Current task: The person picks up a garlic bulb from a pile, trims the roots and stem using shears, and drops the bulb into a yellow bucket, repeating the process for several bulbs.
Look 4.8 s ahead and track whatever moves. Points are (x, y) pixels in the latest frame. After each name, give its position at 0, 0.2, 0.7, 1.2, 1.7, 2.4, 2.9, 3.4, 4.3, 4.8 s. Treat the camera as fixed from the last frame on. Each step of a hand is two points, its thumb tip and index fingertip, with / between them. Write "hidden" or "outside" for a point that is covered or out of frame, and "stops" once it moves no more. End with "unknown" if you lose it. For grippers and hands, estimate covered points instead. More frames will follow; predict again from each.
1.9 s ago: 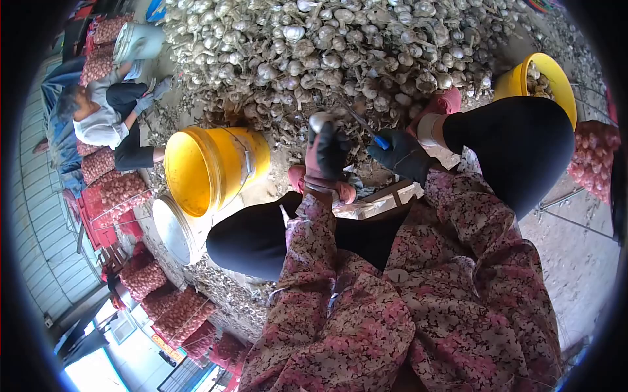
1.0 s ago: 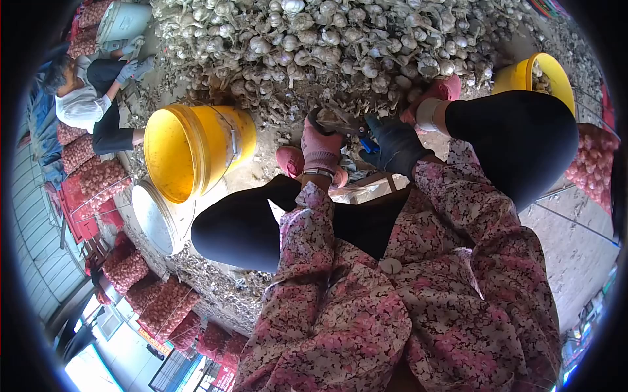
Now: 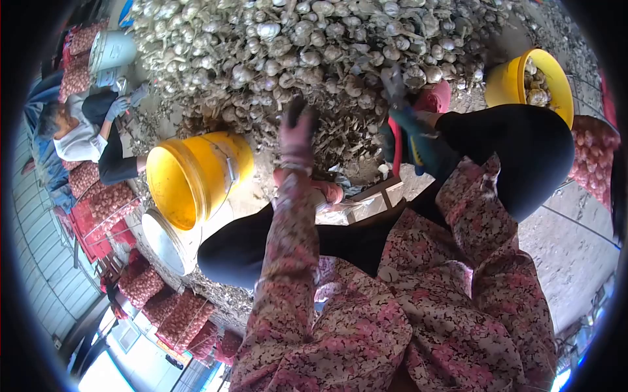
shears with blue and red handles: (397, 103) (398, 103) (358, 133) (351, 156) (359, 152) (378, 103) (390, 114) (363, 144) (392, 101) (397, 93)
garlic bulb: hidden (354, 85) (300, 121) (320, 146) (319, 145) hidden hidden hidden hidden hidden
garlic bulb: hidden hidden hidden hidden hidden hidden (338, 94) (331, 132) (177, 175) hidden
left hand: (313, 113)/(302, 100) (364, 92)/(339, 75) (312, 127)/(304, 112) (331, 158)/(305, 133) (332, 155)/(313, 136) (333, 122)/(325, 110) (347, 103)/(333, 87) (344, 145)/(327, 124) (274, 136)/(269, 131) (350, 110)/(335, 99)
right hand: (392, 115)/(386, 126) (386, 127)/(394, 125) (365, 151)/(373, 119) (355, 178)/(361, 148) (371, 159)/(374, 150) (376, 122)/(387, 106) (388, 132)/(395, 118) (374, 163)/(381, 132) (380, 107)/(376, 118) (384, 120)/(393, 118)

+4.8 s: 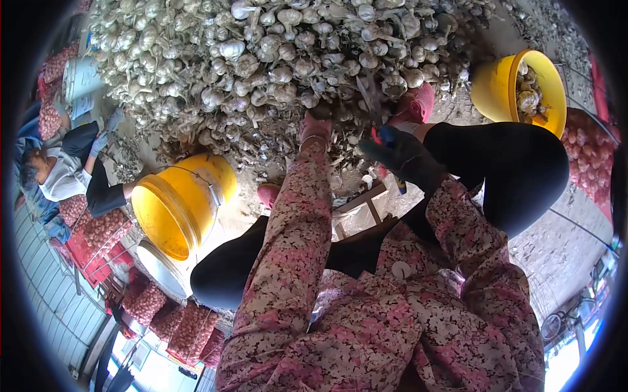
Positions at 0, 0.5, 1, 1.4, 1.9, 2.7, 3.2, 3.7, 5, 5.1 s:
shears with blue and red handles: (377, 116) (336, 162) (334, 186) (346, 177) (326, 184) (349, 136) (333, 148) (317, 190) (340, 166) (348, 147)
garlic bulb: (321, 110) (283, 156) (290, 182) (311, 186) (283, 192) hidden hidden hidden hidden hidden
garlic bulb: hidden hidden hidden hidden hidden (281, 91) (268, 137) (282, 183) (248, 198) (172, 249)
left hand: (329, 119)/(312, 108) (299, 171)/(277, 143) (304, 199)/(281, 171) (326, 206)/(307, 174) (276, 210)/(279, 188) (296, 85)/(292, 82) (278, 143)/(273, 133) (299, 190)/(274, 173) (242, 209)/(244, 197) (183, 242)/(184, 213)
right hand: (363, 151)/(373, 141) (344, 179)/(352, 153) (346, 207)/(349, 176) (353, 181)/(355, 167) (322, 210)/(326, 186) (340, 171)/(354, 141) (345, 170)/(349, 131) (335, 209)/(332, 175) (335, 190)/(344, 190) (337, 172)/(343, 177)

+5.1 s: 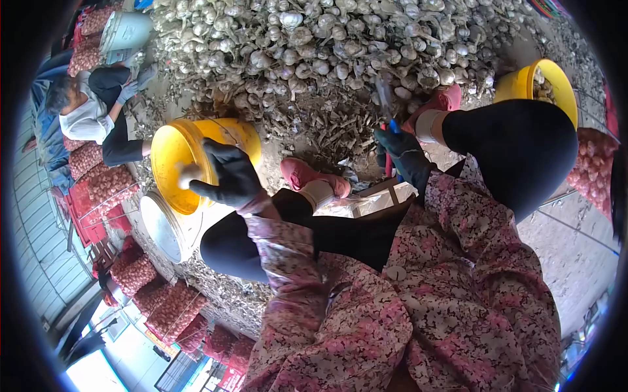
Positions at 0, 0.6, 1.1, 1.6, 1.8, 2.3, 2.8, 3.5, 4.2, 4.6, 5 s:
shears with blue and red handles: (388, 113) (390, 103) (367, 117) (358, 138) (357, 135) (358, 133) (354, 135) (362, 149) (374, 115) (375, 109) (367, 114)
garlic bulb: hidden (339, 64) (333, 106) (327, 125) (332, 126) (309, 128) (293, 139) (330, 142) (186, 168) hidden hidden
left hand: (203, 172)/(214, 142) (350, 76)/(328, 62) (342, 112)/(326, 101) (312, 121)/(331, 121) (316, 120)/(328, 122) (296, 130)/(306, 126) (301, 143)/(304, 135) (341, 150)/(322, 134) (214, 164)/(210, 154) (309, 87)/(289, 92) (299, 95)/(293, 95)
right hand: (374, 133)/(378, 143) (376, 122)/(386, 120) (381, 133)/(388, 112) (358, 161)/(367, 142) (357, 160)/(365, 138) (354, 154)/(364, 132) (350, 159)/(360, 145) (375, 166)/(379, 145) (365, 132)/(369, 142) (364, 126)/(367, 133) (362, 129)/(371, 124)

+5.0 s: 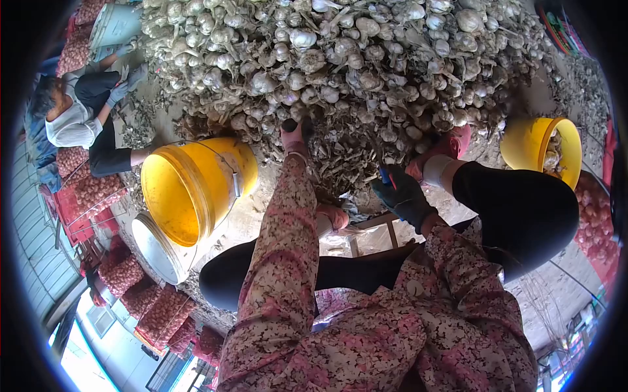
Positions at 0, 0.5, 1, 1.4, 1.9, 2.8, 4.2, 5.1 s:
shears with blue and red handles: (381, 165) (360, 185) (373, 199) (363, 204) (364, 211) (373, 187) (362, 202) (362, 175)
garlic bulb: (297, 114) (321, 168) (342, 193) (325, 193) (317, 193) (319, 195) (317, 209) hidden
left hand: (302, 119)/(295, 117) (333, 185)/(314, 155) (354, 213)/(334, 176) (339, 204)/(329, 183) (335, 207)/(309, 178) (323, 204)/(334, 198) (313, 220)/(316, 204) (301, 130)/(297, 127)
right hand: (375, 182)/(383, 175) (371, 204)/(381, 168) (372, 214)/(379, 195) (372, 226)/(378, 202) (373, 230)/(382, 199) (370, 205)/(376, 191) (357, 223)/(363, 217) (356, 191)/(364, 179)

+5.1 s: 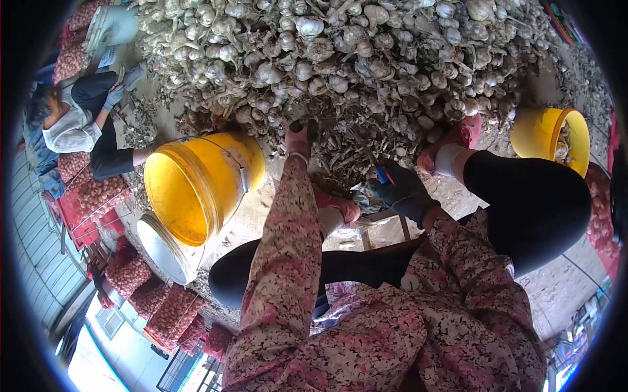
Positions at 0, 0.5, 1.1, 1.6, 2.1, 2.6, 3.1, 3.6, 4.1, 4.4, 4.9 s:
shears with blue and red handles: (377, 167) (379, 178) (385, 178) (380, 203) (377, 197) (387, 159) (400, 143) (381, 175) (377, 196) (390, 180) (379, 196)
garlic bulb: (300, 116) (340, 161) (350, 167) (326, 191) (347, 195) (201, 226) hidden hidden hidden hidden hidden
garlic bulb: hidden hidden hidden hidden hidden hidden (304, 23) (335, 169) (343, 191) (345, 188) (337, 182)
left hand: (309, 121)/(304, 118) (345, 172)/(331, 151) (354, 179)/(341, 164) (323, 208)/(330, 189) (337, 199)/(349, 191) (289, 118)/(269, 102) (322, 28)/(295, 21) (350, 186)/(330, 150) (360, 202)/(329, 175) (356, 203)/(342, 174) (347, 196)/(342, 180)
right hand: (371, 182)/(378, 170) (386, 197)/(397, 162) (394, 188)/(399, 178) (373, 223)/(378, 201) (375, 218)/(379, 203) (375, 176)/(382, 182) (391, 167)/(396, 156) (394, 193)/(404, 153) (390, 208)/(394, 189) (398, 187)/(406, 184) (375, 223)/(375, 205)

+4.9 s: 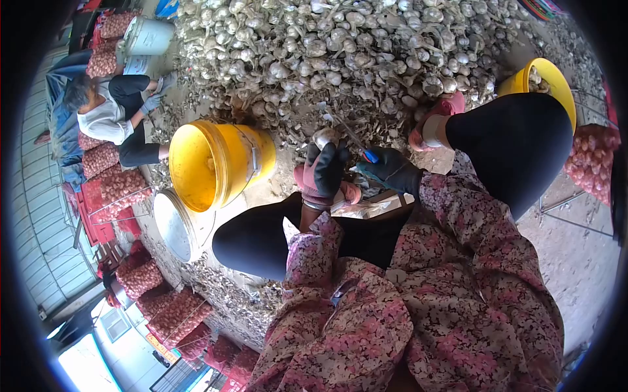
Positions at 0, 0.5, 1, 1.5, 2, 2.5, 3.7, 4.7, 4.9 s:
shears with blue and red handles: (361, 146) (370, 126) (375, 112) (352, 127) (354, 142) (362, 155) (384, 109) (363, 148) (371, 151)
garlic bulb: (326, 139) (199, 152) hidden hidden hidden hidden hidden hidden hidden
garlic bulb: hidden hidden (307, 47) (317, 114) (322, 137) (332, 139) hidden hidden hidden
left hand: (334, 150)/(331, 139) (261, 99)/(264, 91) (316, 54)/(294, 48) (316, 121)/(322, 111) (331, 142)/(317, 130) (341, 148)/(321, 131) (347, 81)/(319, 72) (346, 147)/(323, 124) (345, 153)/(327, 134)
right hand: (358, 168)/(361, 159) (361, 142)/(367, 150) (367, 125)/(373, 126) (351, 147)/(355, 138) (368, 162)/(370, 127) (369, 170)/(373, 148) (372, 120)/(374, 129) (370, 165)/(376, 141) (376, 168)/(381, 150)

